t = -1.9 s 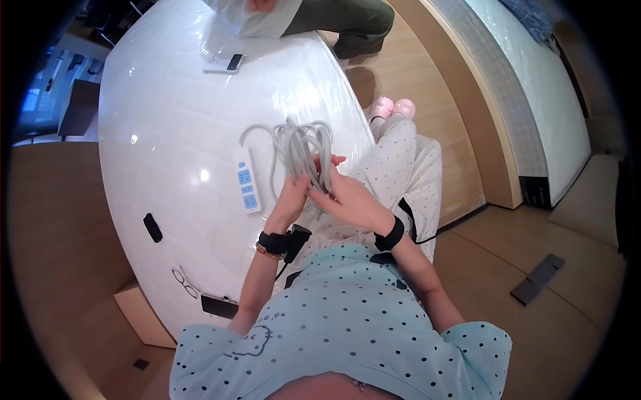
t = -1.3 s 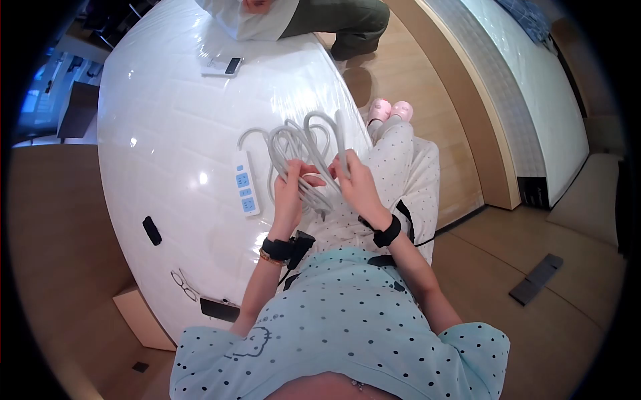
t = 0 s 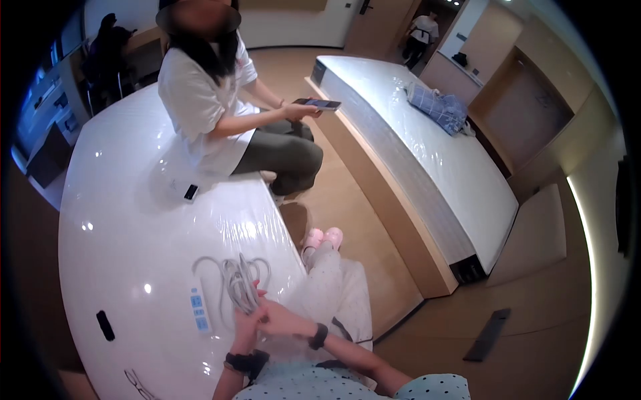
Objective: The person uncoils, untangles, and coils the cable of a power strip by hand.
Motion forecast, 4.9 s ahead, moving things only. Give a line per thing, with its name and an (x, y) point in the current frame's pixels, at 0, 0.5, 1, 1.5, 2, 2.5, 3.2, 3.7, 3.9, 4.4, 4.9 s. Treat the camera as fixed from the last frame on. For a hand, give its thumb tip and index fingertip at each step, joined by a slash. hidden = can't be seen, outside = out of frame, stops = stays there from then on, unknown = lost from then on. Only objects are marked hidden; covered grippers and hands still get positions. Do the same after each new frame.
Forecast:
white power strip with grey cable: (240, 285) (229, 298) (240, 284) (231, 292) (233, 295) (230, 293) (245, 298) (300, 278) (298, 283) (278, 291) (297, 290)
left hand: (265, 303)/(260, 286) (210, 297)/(211, 308) (251, 297)/(249, 299) (229, 310)/(225, 311) (233, 302)/(233, 303) (254, 309)/(243, 293) (262, 309)/(253, 298) (238, 312)/(248, 316) (258, 297)/(268, 292) (278, 314)/(274, 299) (275, 304)/(266, 298)
right hand: (258, 322)/(247, 298) (277, 291)/(287, 288) (261, 298)/(260, 302) (258, 293)/(247, 280) (256, 299)/(248, 284) (247, 320)/(239, 282) (264, 332)/(261, 320) (297, 301)/(300, 299) (295, 305)/(297, 305) (280, 309)/(274, 300) (297, 318)/(287, 309)

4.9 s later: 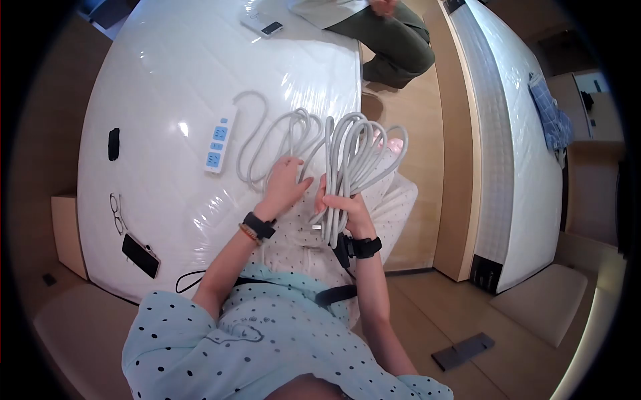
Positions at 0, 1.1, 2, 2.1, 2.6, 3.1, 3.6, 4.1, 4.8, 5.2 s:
white power strip with grey cable: (343, 168) (355, 170) (326, 151) (328, 152) (340, 158) (347, 165) (337, 157) (348, 164) (338, 154) (337, 146)
left hand: (307, 173)/(301, 161) (304, 173)/(295, 169) (313, 171)/(314, 154) (321, 171)/(322, 152) (321, 175)/(315, 149) (273, 159)/(269, 170) (331, 191)/(317, 144) (314, 169)/(300, 148) (303, 162)/(310, 148) (305, 167)/(320, 153)
right hand: (327, 197)/(321, 182) (333, 184)/(329, 180) (306, 186)/(311, 165) (302, 190)/(310, 166) (318, 181)/(325, 168) (326, 183)/(331, 171) (321, 174)/(326, 161) (335, 172)/(333, 162) (323, 168)/(322, 154) (321, 163)/(319, 155)

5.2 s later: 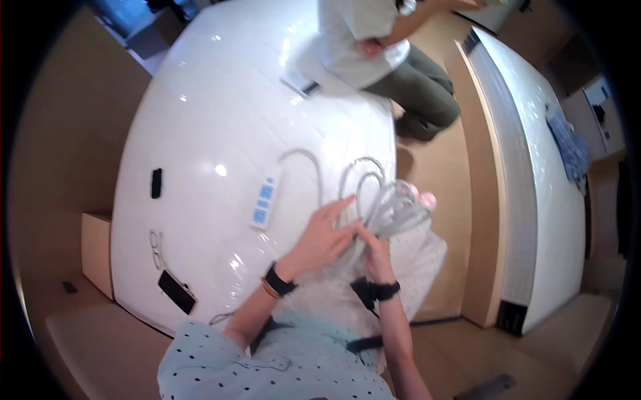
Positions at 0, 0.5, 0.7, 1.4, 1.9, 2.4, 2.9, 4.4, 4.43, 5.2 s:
white power strip with grey cable: (376, 215) (367, 216) (361, 215) (350, 216) (349, 217) (350, 215) (311, 196) (320, 193) (320, 194) (310, 208)
left hand: (348, 235)/(362, 222) (335, 208)/(340, 213) (321, 216)/(327, 216) (300, 218)/(285, 210) (336, 236)/(335, 227) (284, 209)/(271, 191) (295, 207)/(281, 196) (324, 229)/(314, 202) (320, 227)/(312, 200) (272, 228)/(272, 206)
right hand: (361, 229)/(359, 221) (364, 227)/(359, 219) (351, 223)/(349, 218) (352, 213)/(339, 217) (355, 220)/(336, 212) (352, 218)/(340, 216) (306, 209)/(317, 194) (377, 206)/(370, 203) (376, 206)/(369, 203) (330, 222)/(328, 225)

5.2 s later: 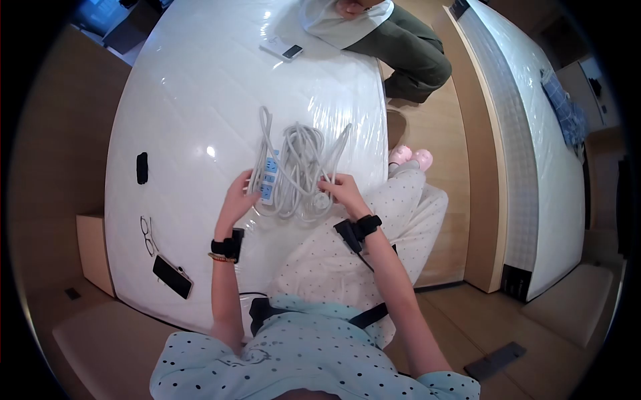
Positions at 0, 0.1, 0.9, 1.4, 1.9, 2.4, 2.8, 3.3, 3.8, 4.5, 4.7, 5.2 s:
white power strip with grey cable: (298, 170) (298, 169) (313, 162) (313, 162) (311, 164) (315, 159) (315, 160) (318, 165) (317, 157) (318, 170) stops
left hand: (259, 195)/(257, 172) (245, 179)/(234, 156) (323, 195)/(319, 195) (338, 204)/(322, 204) (305, 182)/(306, 175) (328, 220)/(339, 189) (320, 213)/(329, 191) (292, 186)/(299, 169) (315, 199)/(318, 180) (306, 194)/(295, 198) (312, 201)/(299, 206) (289, 213)/(279, 213)
right hand: (320, 182)/(319, 187) (327, 181)/(325, 185) (344, 176)/(332, 171) (341, 177)/(333, 172) (337, 182)/(328, 175) (350, 168)/(338, 165) (340, 182)/(340, 177) (352, 173)/(346, 167) (347, 167)/(334, 160) (335, 192)/(329, 191) (342, 194)/(333, 188) (349, 189)/(338, 183)

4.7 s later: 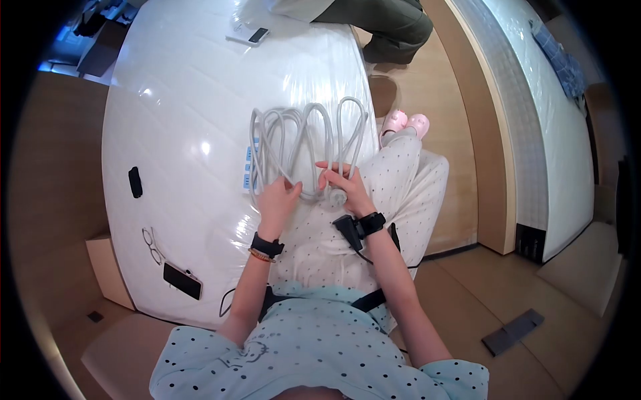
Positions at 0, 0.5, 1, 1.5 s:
left hand: (300, 184)/(288, 191) (276, 201)/(267, 203) (237, 190)/(234, 192) (257, 191)/(252, 191)
right hand: (326, 173)/(317, 168) (333, 166)/(321, 162) (354, 159)/(347, 160) (364, 166)/(362, 169)

